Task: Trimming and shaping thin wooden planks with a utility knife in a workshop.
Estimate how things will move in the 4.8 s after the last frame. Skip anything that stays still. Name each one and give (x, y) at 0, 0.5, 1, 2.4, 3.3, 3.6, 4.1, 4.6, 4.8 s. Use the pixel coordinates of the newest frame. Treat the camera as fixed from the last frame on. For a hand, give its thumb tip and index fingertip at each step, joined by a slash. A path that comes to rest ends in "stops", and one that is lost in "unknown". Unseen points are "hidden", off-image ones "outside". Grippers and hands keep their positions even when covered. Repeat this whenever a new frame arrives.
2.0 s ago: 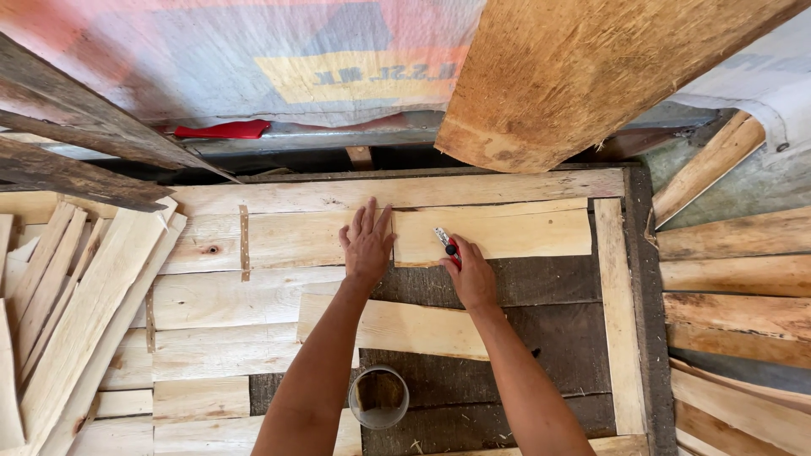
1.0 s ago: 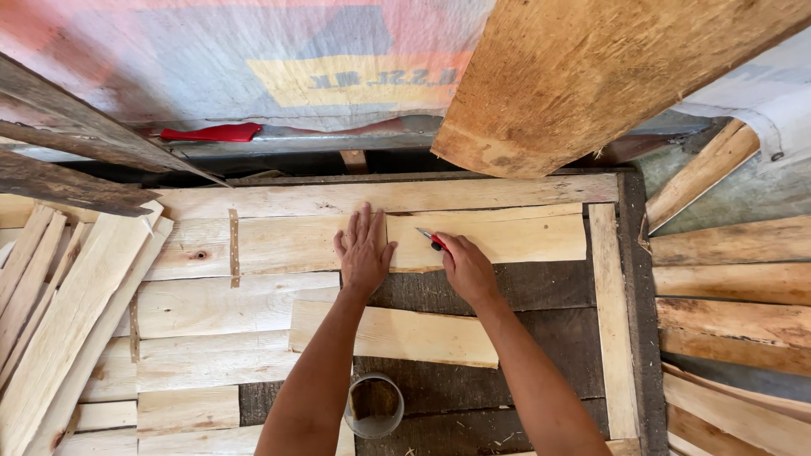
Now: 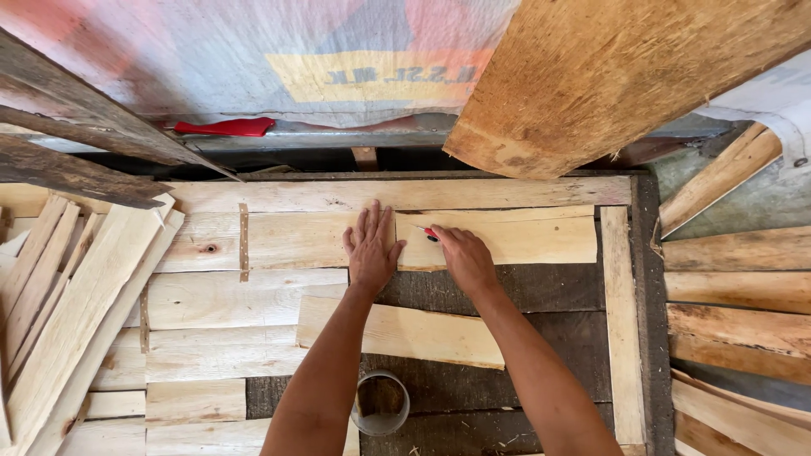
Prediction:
red utility knife: (431, 233) (423, 221) (421, 216) (423, 214) (468, 226) (470, 233) (492, 240) (491, 294) (497, 283)
wide pale wooden plank: (497, 237) (498, 238) (497, 238) (498, 239) (497, 263) (497, 263) (508, 281) (456, 338) (452, 339)
left hand: (404, 240)/(388, 207) (404, 241)/(388, 208) (405, 241)/(389, 208) (404, 242)/(392, 213) (405, 241)/(394, 211) (406, 241)/(393, 210) (389, 231)/(386, 208) (455, 306)/(455, 275) (456, 312)/(454, 275)
right hand: (443, 243)/(436, 226) (443, 227)/(424, 211) (446, 220)/(424, 207) (445, 220)/(423, 204) (465, 241)/(480, 223) (461, 253)/(477, 230) (481, 254)/(500, 251) (477, 300)/(483, 302) (492, 293)/(494, 288)

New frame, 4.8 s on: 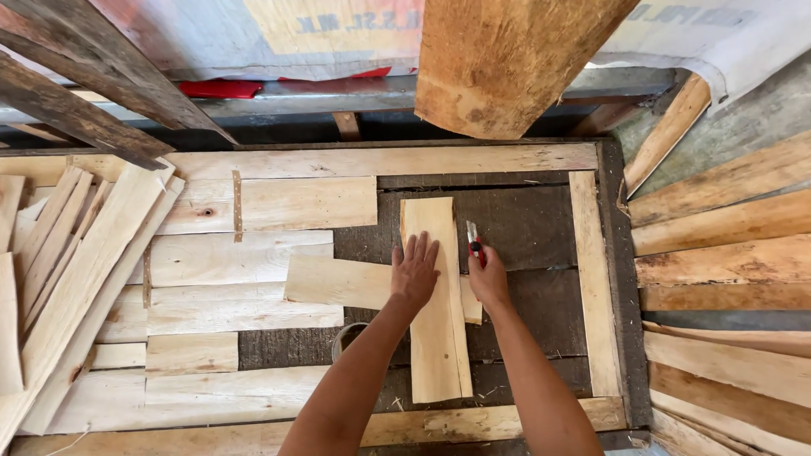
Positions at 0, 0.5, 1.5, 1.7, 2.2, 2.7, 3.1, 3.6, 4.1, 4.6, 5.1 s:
red utility knife: (475, 244) (454, 219) (451, 219) (450, 219) (450, 229) (453, 247) (453, 257) (457, 271) (458, 284) (457, 302) (462, 321)
right hand: (470, 254)/(474, 251) (457, 230)/(465, 208) (453, 233)/(460, 206) (453, 233)/(459, 206) (452, 245)/(459, 217) (454, 262)/(461, 235) (453, 273)/(461, 245) (458, 290)/(465, 262) (458, 306)/(466, 275) (458, 324)/(468, 292) (463, 343)/(474, 312)

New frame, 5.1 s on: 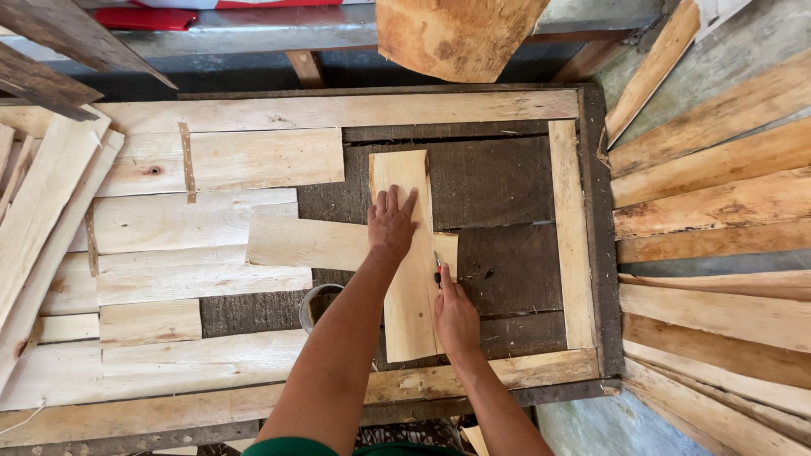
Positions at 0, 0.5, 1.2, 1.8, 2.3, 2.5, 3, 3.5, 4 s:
red utility knife: (438, 275) (462, 239) (465, 253) stops
thin wood offcut strip: hidden hidden (427, 212) (464, 219) (384, 373) (364, 438) hidden hidden hidden
left hand: (417, 224)/(414, 188) (417, 224)/(414, 186) (415, 223)/(410, 185) (404, 225)/(407, 189) (361, 257)/(368, 242) (351, 278)/(357, 265) (361, 305)/(363, 293) (380, 289)/(361, 269) (396, 285)/(397, 273)
right hand: (439, 295)/(449, 264) (462, 247)/(473, 231) (422, 205)/(428, 200) (459, 246)/(461, 244) (395, 384)/(394, 380) (389, 368)/(391, 359) (417, 301)/(448, 282) (424, 301)/(421, 296) (429, 299)/(426, 297)

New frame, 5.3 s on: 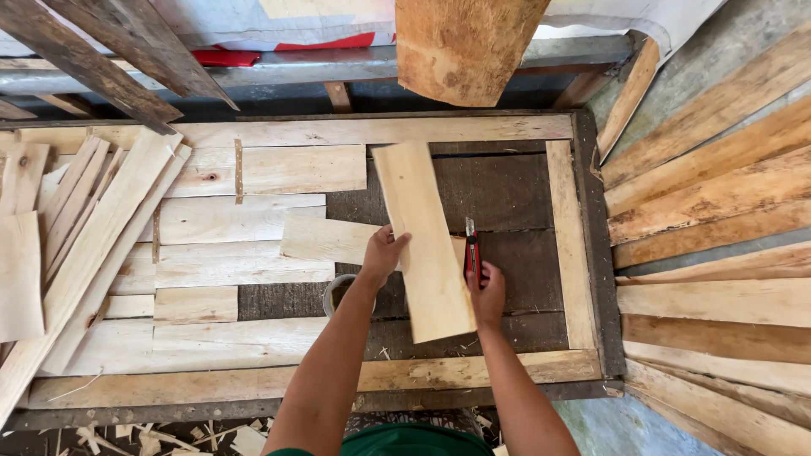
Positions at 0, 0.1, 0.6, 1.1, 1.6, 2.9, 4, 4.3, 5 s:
red utility knife: (473, 255) (471, 251) (486, 244) (476, 244) (509, 243) (474, 220) (452, 173) stops
wide pale wooden plank: (423, 242) (428, 247) (441, 246) (455, 244) (479, 248) (431, 239) stops
pale wooden plank with bark edge: (361, 242) (361, 242) (361, 242) (361, 242) (352, 245) (317, 239) stops
left hand: (408, 234)/(407, 230) (413, 236)/(410, 231) (427, 241)/(422, 233) (428, 244)/(427, 224) (459, 290)/(449, 246) (437, 253)/(436, 217) stops
right hand: (466, 275)/(483, 263) (461, 267)/(479, 254) (477, 258)/(479, 254) (474, 257)/(482, 252) (499, 258)/(507, 251) (471, 232)/(481, 211) (451, 192)/(460, 162) stops

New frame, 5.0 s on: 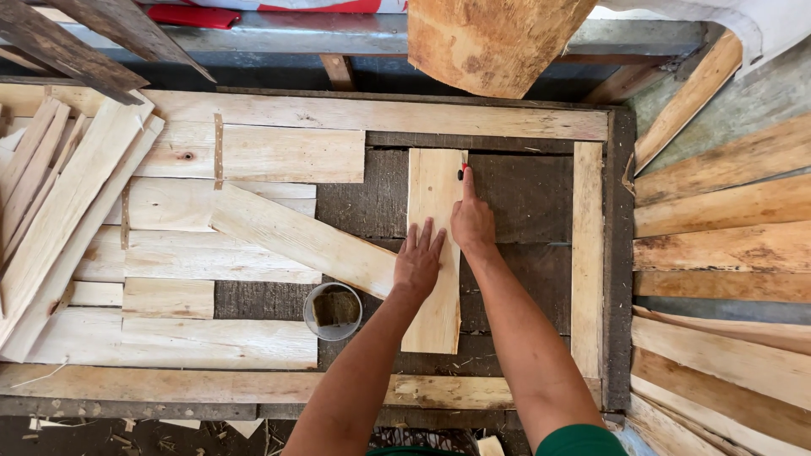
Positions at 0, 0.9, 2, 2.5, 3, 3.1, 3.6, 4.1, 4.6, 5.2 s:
red utility knife: (464, 176) (462, 199) (461, 251) (460, 281) (460, 287) (459, 288) (458, 306) (459, 318) (460, 285) (457, 274)
wide pale wooden plank: (433, 250) (433, 251) (433, 252) (433, 252) (433, 251) (432, 252) (433, 250) (435, 249) (436, 216) (433, 208)
left hand: (441, 263)/(442, 228) (440, 265)/(442, 229) (441, 267)/(443, 229) (443, 267)/(444, 231) (444, 299)/(447, 260) (443, 299)/(447, 260) (443, 299)/(447, 261) (444, 297)/(449, 260) (440, 288)/(443, 257) (442, 295)/(444, 260)
right hand: (458, 200)/(472, 166) (458, 228)/(471, 193) (455, 284)/(470, 247) (455, 317)/(470, 281) (454, 322)/(470, 286) (454, 324)/(471, 289) (453, 340)/(468, 305) (452, 353)/(469, 318) (454, 319)/(472, 286) (449, 308)/(465, 273)

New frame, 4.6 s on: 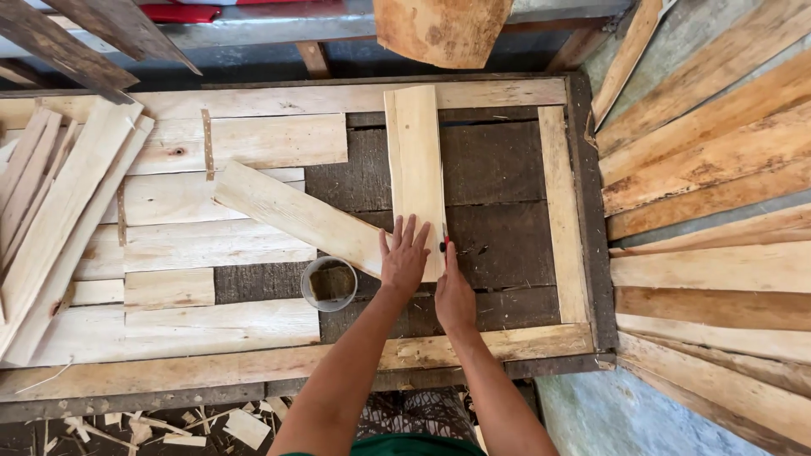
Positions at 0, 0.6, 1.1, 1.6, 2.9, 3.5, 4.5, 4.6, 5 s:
red utility knife: (445, 243) (441, 235) (440, 235) (441, 241) (463, 303) (450, 227) (435, 129) (431, 129) (441, 135)
thin wood sliver: hidden hidden hidden hidden (442, 206) (441, 196) (418, 122) (418, 121) (428, 116)
right hand: (442, 276)/(455, 242) (437, 268)/(448, 233) (438, 268)/(447, 233) (440, 274)/(448, 239) (462, 325)/(478, 292) (441, 241)/(454, 237) (428, 144)/(438, 139) (427, 142)/(436, 135) (442, 150)/(448, 148)

